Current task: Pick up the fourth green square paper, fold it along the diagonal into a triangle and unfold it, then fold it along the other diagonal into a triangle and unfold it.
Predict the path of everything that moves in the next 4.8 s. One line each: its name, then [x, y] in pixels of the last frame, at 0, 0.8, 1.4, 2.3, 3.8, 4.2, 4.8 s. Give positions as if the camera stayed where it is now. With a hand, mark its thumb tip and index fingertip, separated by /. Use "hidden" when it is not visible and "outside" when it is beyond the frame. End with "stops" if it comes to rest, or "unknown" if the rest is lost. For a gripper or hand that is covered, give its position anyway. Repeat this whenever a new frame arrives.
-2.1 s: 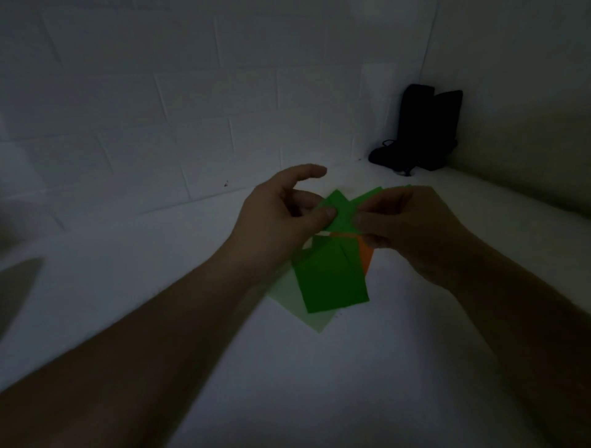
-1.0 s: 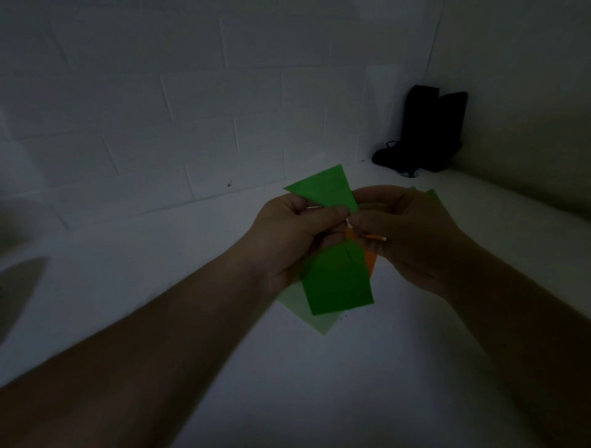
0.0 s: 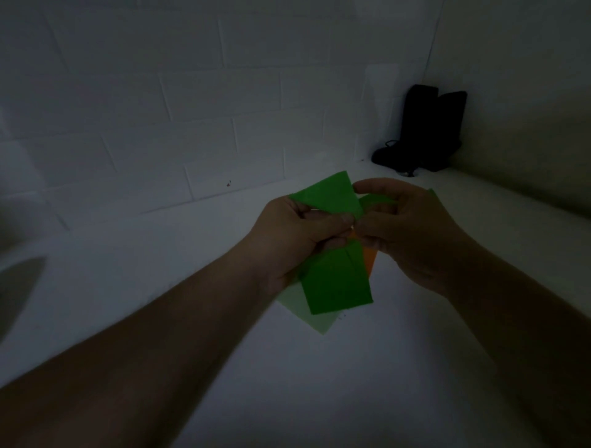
green paper folded into a small triangle: [332, 194] [340, 197] [351, 203] [363, 207] [348, 199] stops
left hand: [350, 225]/[352, 220] [345, 220]/[342, 211] [331, 222]/[330, 213] [334, 229]/[335, 205] [319, 214]/[320, 196] [318, 212]/[317, 199] [307, 213]/[311, 194]
right hand: [358, 230]/[352, 190] [361, 225]/[357, 185] [360, 228]/[361, 179] [350, 226]/[360, 172] [364, 219]/[377, 169] [370, 212]/[381, 176] [376, 215]/[390, 178]

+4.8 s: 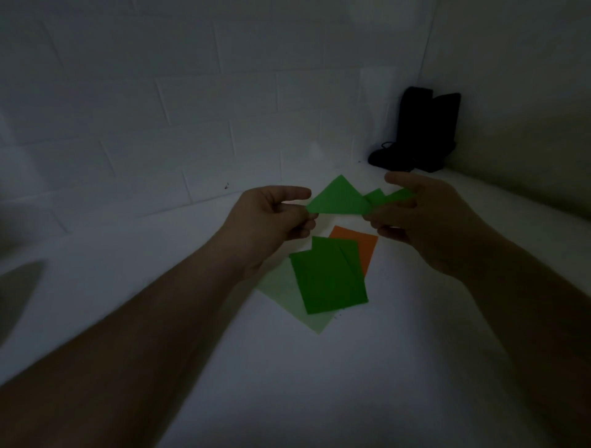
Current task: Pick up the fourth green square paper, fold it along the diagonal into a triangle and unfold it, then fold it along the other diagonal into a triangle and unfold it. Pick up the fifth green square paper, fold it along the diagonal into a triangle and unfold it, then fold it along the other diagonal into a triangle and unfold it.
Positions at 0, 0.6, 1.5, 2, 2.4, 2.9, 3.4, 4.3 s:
green paper folded into a small triangle: [340, 199] [342, 205] [356, 200] stops
green square paper: [329, 280] [329, 280] [329, 280] [328, 277] [316, 260] [331, 219] [329, 200] [319, 201]
left hand: [303, 215]/[307, 196] [316, 213]/[317, 209] [267, 220]/[289, 208] [325, 280]/[315, 244] [318, 263]/[311, 237] [310, 204]/[319, 199] [312, 214]/[318, 195] [320, 232]/[320, 204]
right hand: [371, 216]/[385, 179] [373, 223]/[382, 189] [381, 213]/[384, 207] [390, 210]/[385, 203] [392, 207]/[388, 196] [342, 225]/[333, 212] [344, 193]/[339, 186] [333, 232]/[333, 213]

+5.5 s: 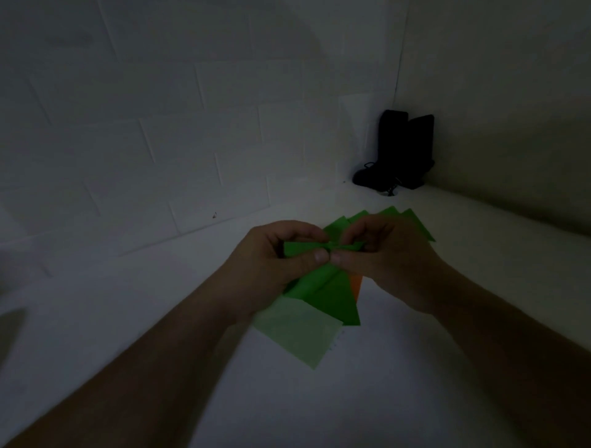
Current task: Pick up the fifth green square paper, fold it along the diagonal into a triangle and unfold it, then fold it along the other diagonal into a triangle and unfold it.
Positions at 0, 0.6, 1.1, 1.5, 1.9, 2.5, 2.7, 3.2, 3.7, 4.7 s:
green square paper: [312, 266] [309, 260] [307, 261] [314, 261] [318, 259] [317, 257] [316, 257] [314, 258] [318, 259] [321, 253]
left hand: [323, 255]/[325, 241] [315, 247]/[315, 236] [313, 247]/[314, 235] [319, 246]/[318, 235] [317, 240]/[313, 231] [315, 245]/[316, 235] [314, 244]/[317, 235] [311, 240]/[315, 230] [312, 241]/[313, 232] [315, 234]/[317, 224]
right hand: [332, 259]/[342, 250] [342, 250]/[348, 242] [351, 249]/[352, 236] [327, 256]/[334, 212] [330, 259]/[331, 222] [350, 237]/[349, 224] [353, 241]/[354, 232] [348, 234]/[350, 206] [340, 242]/[344, 208] [328, 248]/[339, 208]

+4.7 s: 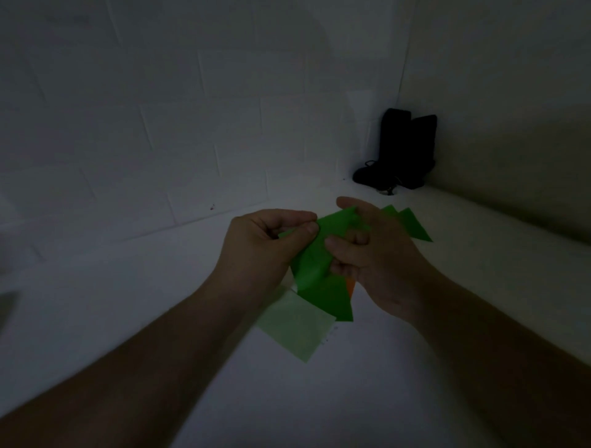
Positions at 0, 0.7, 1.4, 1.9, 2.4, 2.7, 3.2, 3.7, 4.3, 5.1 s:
green square paper: [317, 248] [312, 241] [308, 239] [309, 238] [324, 217] [322, 215] [322, 218] [316, 218] [310, 214] [328, 228]
left hand: [311, 228]/[314, 218] [305, 224]/[304, 214] [301, 220]/[298, 210] [302, 220]/[300, 210] [329, 244]/[304, 187] [325, 250]/[306, 198] [318, 254]/[304, 206] [310, 253]/[297, 205] [299, 243]/[281, 200] [291, 238]/[300, 225]
right hand: [324, 242]/[337, 203] [317, 254]/[319, 219] [312, 263]/[311, 222] [307, 279]/[311, 217] [330, 242]/[335, 217] [326, 244]/[327, 219] [331, 244]/[349, 198] [344, 228]/[365, 192] [357, 217]/[373, 186] [340, 229]/[340, 204]

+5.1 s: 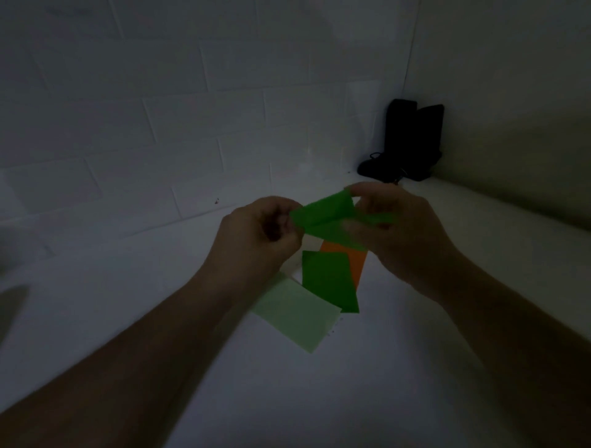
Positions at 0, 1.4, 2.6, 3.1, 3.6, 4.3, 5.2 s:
green square paper: [332, 220] [338, 206] [339, 204] [338, 207] [335, 222] [344, 236] [349, 255]
left hand: [295, 230]/[305, 217] [308, 230]/[310, 213] [308, 218]/[301, 213] [312, 231]/[317, 214] [308, 215]/[309, 206] [309, 223]/[317, 212] [315, 234]/[323, 225]
right hand: [345, 221]/[344, 195] [334, 236]/[335, 218] [348, 211]/[366, 196] [348, 210]/[350, 204] [343, 214]/[344, 207] [341, 215]/[338, 212] [332, 234]/[329, 214]

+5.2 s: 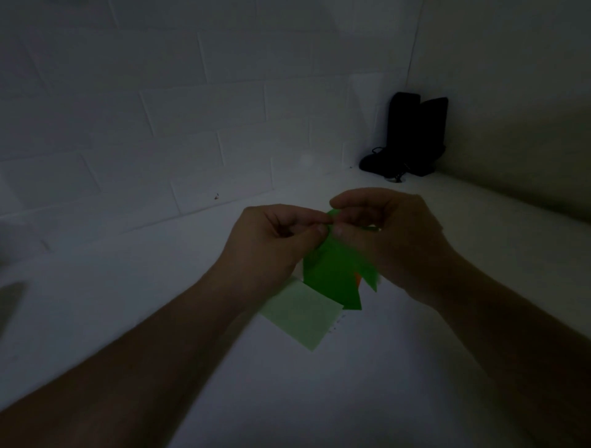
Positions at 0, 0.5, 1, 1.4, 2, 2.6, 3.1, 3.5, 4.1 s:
green square paper: [352, 251] [355, 256] [348, 244] [343, 243] [346, 244] [347, 242] [365, 273] [340, 253] [342, 242]
left hand: [317, 229]/[325, 220] [322, 229]/[328, 233] [310, 223]/[317, 227] [307, 222]/[313, 226] [306, 225]/[315, 227] [309, 226]/[315, 231] [324, 242]/[330, 244] [305, 229]/[312, 236] [302, 227]/[308, 228]
right hand: [334, 229]/[332, 208] [339, 231]/[333, 200] [343, 222]/[349, 182] [343, 224]/[355, 185] [348, 225]/[355, 192] [350, 222]/[351, 186] [338, 243]/[327, 203] [345, 238]/[335, 197] [359, 222]/[352, 185]

